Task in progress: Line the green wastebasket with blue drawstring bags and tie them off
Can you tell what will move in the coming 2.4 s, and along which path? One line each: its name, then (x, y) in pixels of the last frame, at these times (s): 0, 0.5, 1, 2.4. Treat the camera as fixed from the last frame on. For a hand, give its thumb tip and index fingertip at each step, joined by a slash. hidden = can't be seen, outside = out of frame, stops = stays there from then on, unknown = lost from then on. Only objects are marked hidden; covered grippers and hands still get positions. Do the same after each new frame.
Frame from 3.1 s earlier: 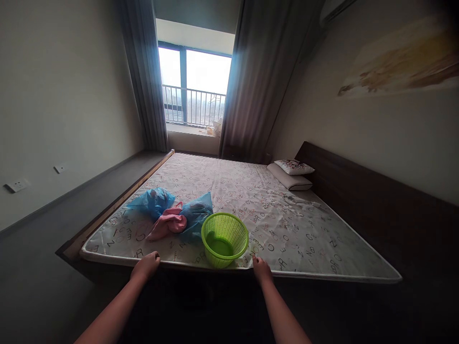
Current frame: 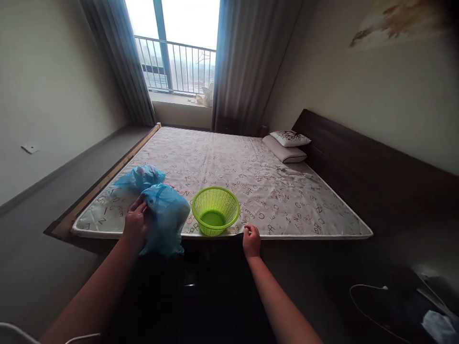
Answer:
blue drawstring bag: (166, 218) (154, 212) (154, 226) (153, 247)
left hand: (151, 205)/(152, 197) (128, 214)/(129, 203) (135, 242)/(138, 239) (114, 241)/(115, 241)
right hand: (248, 229)/(244, 227) (170, 250)/(172, 237) (166, 216)/(168, 217) (185, 215)/(188, 217)

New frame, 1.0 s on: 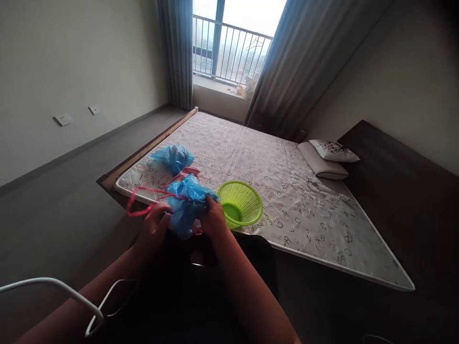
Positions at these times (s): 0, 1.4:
blue drawstring bag: (187, 203) (185, 222)
left hand: (171, 212)/(171, 210) (156, 206)/(155, 206)
right hand: (200, 197)/(200, 198) (219, 202)/(220, 205)

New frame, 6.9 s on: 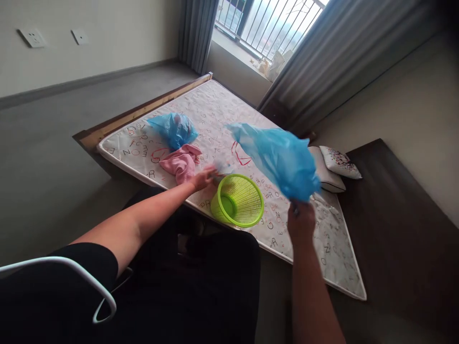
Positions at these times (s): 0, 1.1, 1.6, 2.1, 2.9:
blue drawstring bag: (281, 160) hidden (195, 165) stops
pink towel: (181, 162) hidden (101, 127) (127, 139) (127, 139)
clear bag of reddish items: (221, 172) (223, 162) stops

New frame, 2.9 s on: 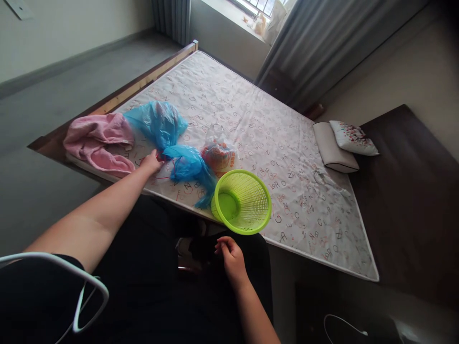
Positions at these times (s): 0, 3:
blue drawstring bag: (158, 123) (163, 205)
right hand: (220, 241)/(217, 242) (168, 219)/(178, 200)

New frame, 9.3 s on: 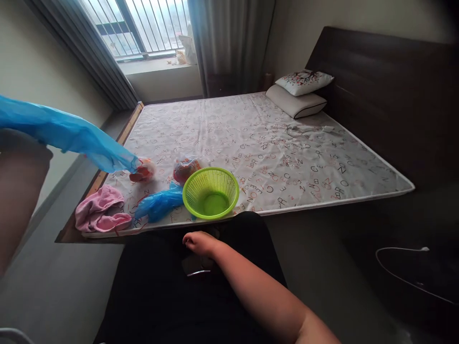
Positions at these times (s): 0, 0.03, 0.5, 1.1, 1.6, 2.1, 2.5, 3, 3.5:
blue drawstring bag: (159, 203) (159, 203) (159, 203) (166, 204) (173, 233) (189, 239) (174, 235) (182, 234) (189, 239)
right hand: (187, 244)/(183, 245) (187, 246)/(183, 246) (189, 251)/(188, 250) (185, 241)/(183, 239) (147, 239)/(158, 232) (160, 225)/(172, 226) (146, 258)/(157, 231) (148, 242)/(154, 240) (147, 255)/(157, 249)

